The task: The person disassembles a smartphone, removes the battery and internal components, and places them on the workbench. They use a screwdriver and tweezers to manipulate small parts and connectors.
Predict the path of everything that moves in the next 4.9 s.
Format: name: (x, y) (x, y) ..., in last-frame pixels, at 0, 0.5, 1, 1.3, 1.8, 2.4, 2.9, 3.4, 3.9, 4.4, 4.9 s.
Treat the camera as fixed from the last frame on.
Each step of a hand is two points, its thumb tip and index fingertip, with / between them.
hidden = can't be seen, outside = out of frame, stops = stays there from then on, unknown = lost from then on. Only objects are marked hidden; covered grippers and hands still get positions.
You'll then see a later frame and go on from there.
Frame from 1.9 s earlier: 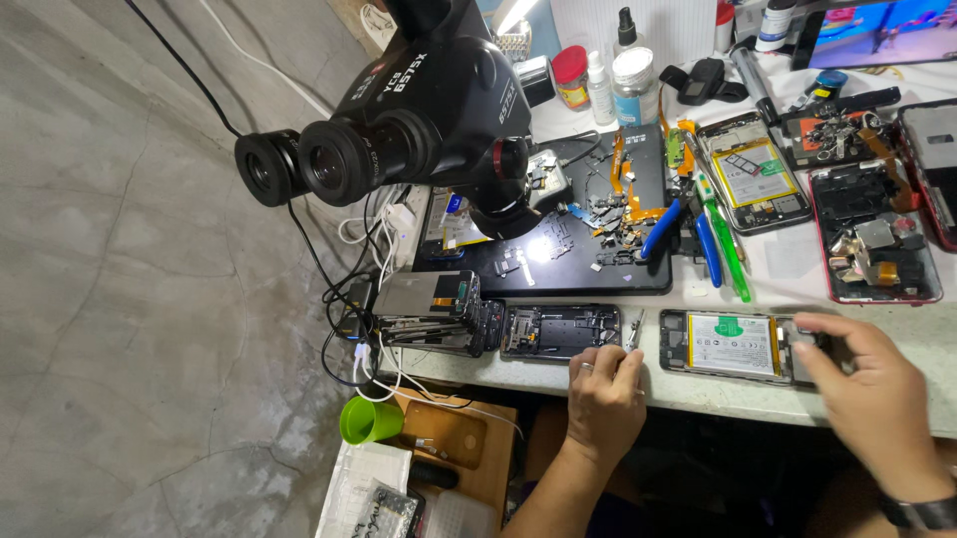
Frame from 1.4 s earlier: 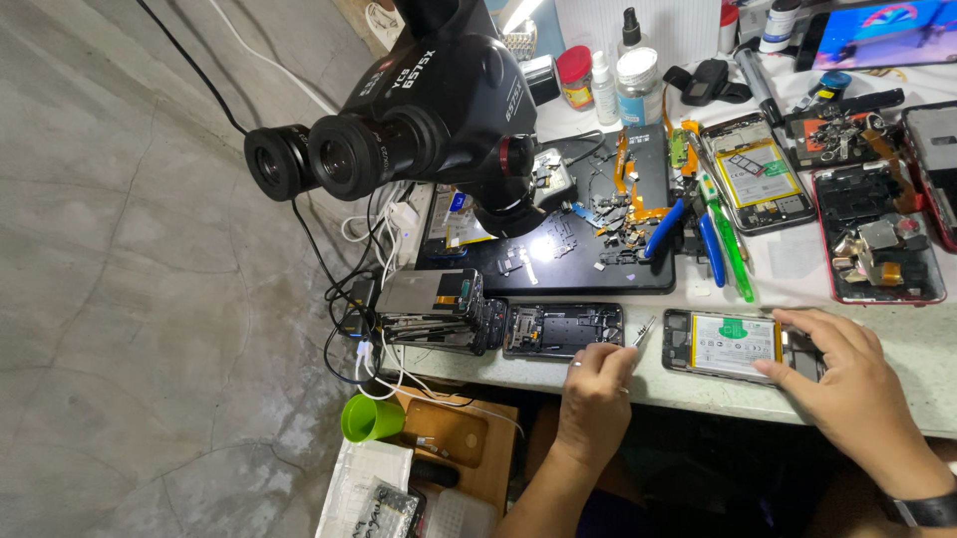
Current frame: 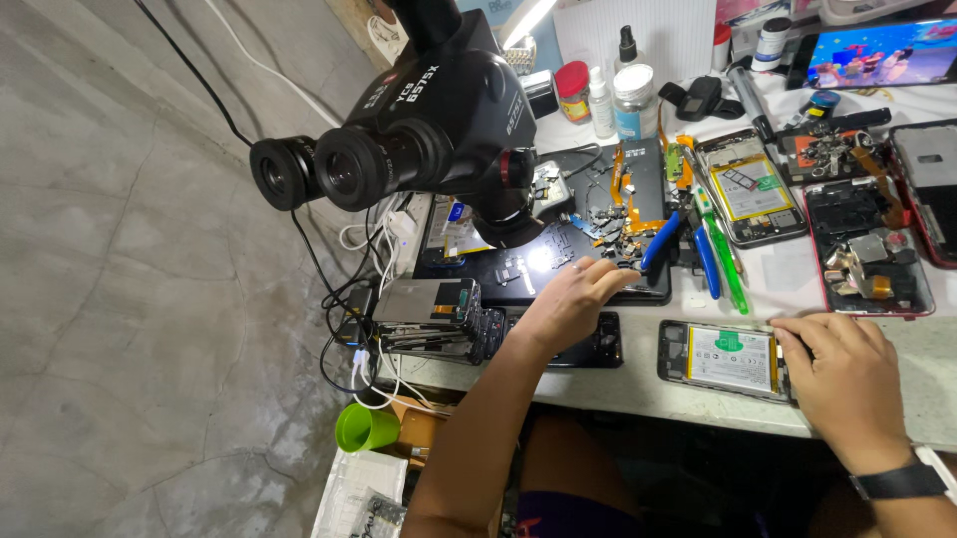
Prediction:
silver precision screwdriver with red cap: (621, 280) (625, 255) (606, 281) (587, 282) stops
left hand: (597, 295)/(635, 277) (604, 281)/(633, 268) (581, 292)/(613, 270) (609, 314)/(625, 307) (708, 401)/(704, 369) (714, 407)/(697, 382) stops
right hand: (781, 335)/(781, 331) (782, 336)/(782, 331) (784, 337)/(784, 332) (786, 341)/(786, 336) (734, 311)/(727, 291) (646, 238)/(644, 238) (631, 238)/(628, 230) (626, 242)/(620, 243) (641, 212)/(632, 202) (663, 208)/(653, 198) (643, 210)/(633, 203)

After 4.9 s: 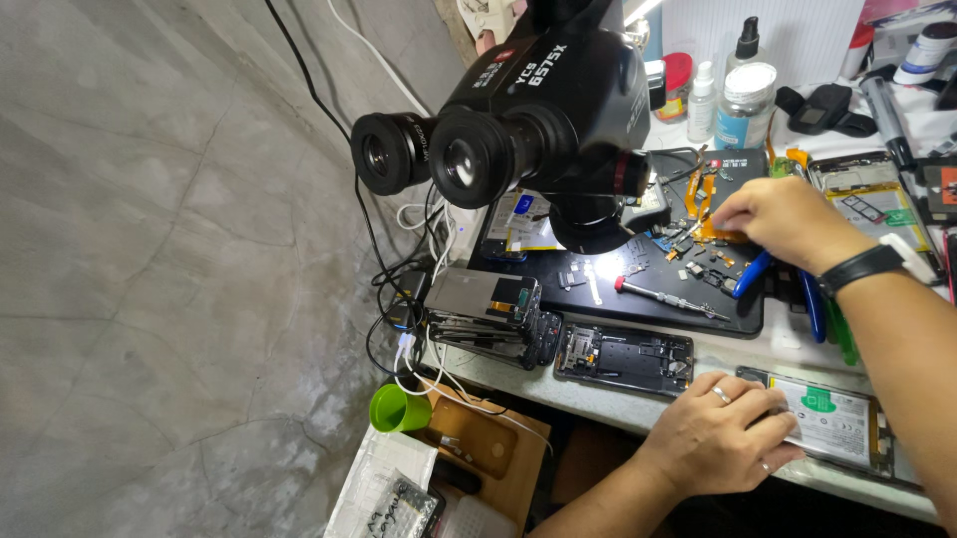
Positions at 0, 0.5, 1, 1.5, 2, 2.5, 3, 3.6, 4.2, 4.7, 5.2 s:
opened smartphone with white battery and green pull tab: (828, 421) (825, 421) (829, 419) (829, 419) (832, 418) (823, 419) (823, 423) (815, 388) (827, 384) (825, 383) (837, 377)
left hand: (798, 455)/(777, 429) (794, 452)/(774, 428) (798, 451)/(774, 430) (799, 453)/(775, 429) (801, 455)/(780, 429) (789, 450)/(769, 426) (788, 452)/(790, 396) (784, 431)/(747, 353) (731, 376)/(733, 353) (726, 374)/(723, 347) (767, 379)/(768, 362)
right hand: (728, 225)/(717, 215) (714, 257)/(709, 251) (745, 192)/(744, 181) (723, 209)/(714, 199) (727, 209)/(721, 197) (869, 462)/(884, 385) (866, 468)/(892, 386) (876, 402)/(901, 387) (864, 399)/(891, 367) (871, 407)/(895, 365) (854, 409)/(893, 359)

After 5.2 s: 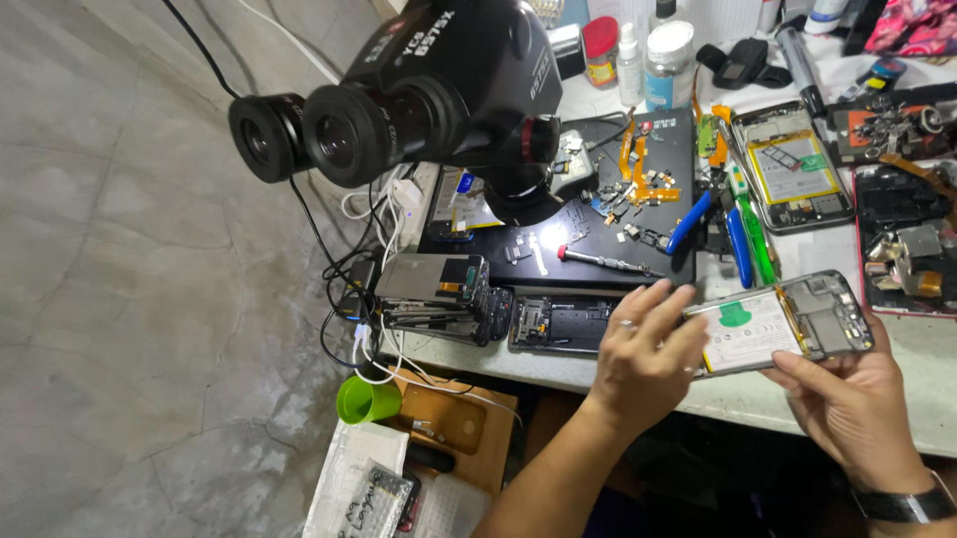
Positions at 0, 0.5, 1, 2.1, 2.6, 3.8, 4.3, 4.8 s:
left hand: (702, 336)/(700, 319) (708, 340)/(711, 335) (712, 344)/(705, 339) (708, 342)/(703, 338) (719, 348)/(712, 343) (726, 344)/(733, 327) (720, 309)/(712, 303) (754, 338)/(747, 298)

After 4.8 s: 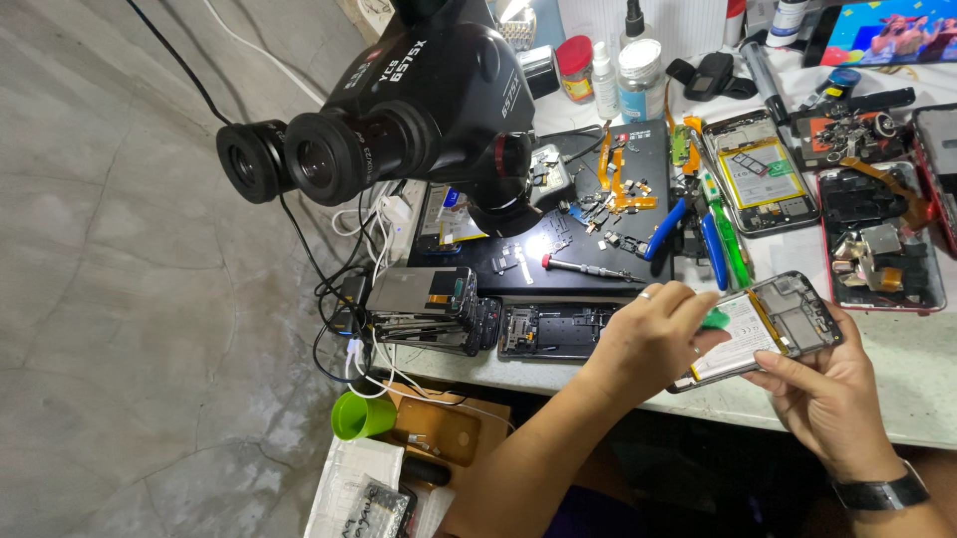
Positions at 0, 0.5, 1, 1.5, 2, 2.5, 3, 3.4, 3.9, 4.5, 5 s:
opened smartphone with white battery and green pull tab: (749, 332) (750, 329) (742, 339) (735, 368) (728, 355) (717, 351) (768, 325) (771, 326) (748, 328) (741, 335) (733, 337)
left hand: (723, 337)/(714, 299) (717, 326)/(716, 300) (707, 304)/(710, 300) (728, 329)/(732, 322) (731, 345)/(742, 323) (729, 344)/(739, 326) (728, 356)/(713, 337) (721, 343)/(714, 329) (689, 328)/(689, 314) (682, 335)/(682, 328) (715, 309)/(699, 303)
right hand: (773, 352)/(799, 298) (770, 353)/(804, 297) (785, 359)/(813, 316) (764, 354)/(758, 338) (767, 341)/(764, 321) (769, 345)/(761, 342) (824, 353)/(813, 362) (808, 356)/(803, 353) (762, 362)/(760, 331) (756, 368)/(753, 338) (729, 374)/(741, 335)

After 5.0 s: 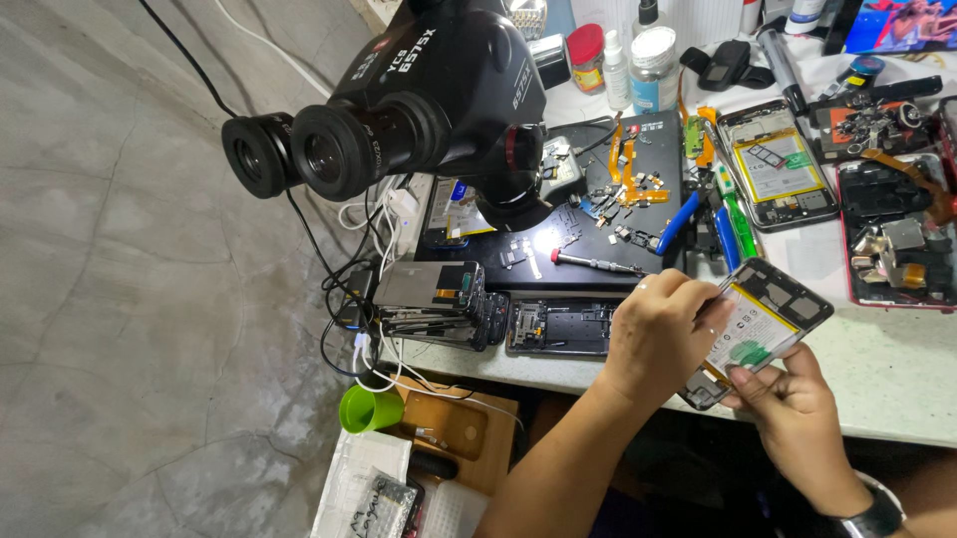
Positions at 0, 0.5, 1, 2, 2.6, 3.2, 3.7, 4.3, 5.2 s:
left hand: (728, 306)/(712, 300) (711, 303)/(699, 305) (715, 306)/(701, 309) (722, 307)/(705, 307) (700, 292)/(698, 283) (714, 303)/(698, 301) (713, 306)/(706, 305) (717, 322)/(704, 308) (701, 314)/(699, 303)
right hand: (740, 372)/(752, 333) (731, 384)/(743, 341) (729, 380)/(738, 342) (725, 384)/(733, 344) (732, 375)/(741, 336) (726, 380)/(733, 349) (739, 376)/(744, 343) (750, 368)/(754, 335) (759, 361)/(756, 334)

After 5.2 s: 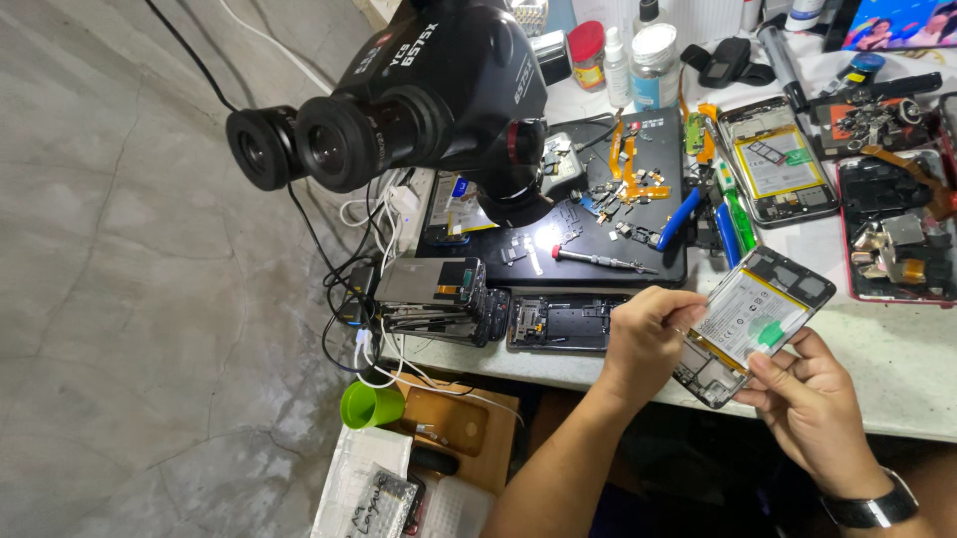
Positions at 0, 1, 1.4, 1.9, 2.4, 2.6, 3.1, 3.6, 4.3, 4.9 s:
opened smartphone with white battery and green pull tab: (746, 326) (747, 323) (738, 323) (737, 327) (775, 326) (761, 317) (744, 336) (745, 343) (734, 347) (729, 349)
left hand: (704, 309)/(702, 297) (754, 350)/(731, 330) (746, 334)/(725, 322) (753, 361)/(721, 340) (788, 366)/(758, 358) (785, 362)/(752, 359) (763, 378)/(738, 365) (763, 375)/(755, 375) (759, 364)/(746, 377) (752, 367)/(721, 391)
right hand: (761, 357)/(759, 330) (744, 371)/(748, 330) (745, 361)/(741, 324) (748, 375)/(740, 343) (810, 321)/(758, 311) (803, 318)/(736, 292) (764, 336)/(718, 307) (777, 329)/(718, 342) (759, 327)/(715, 335) (754, 326)/(714, 340)

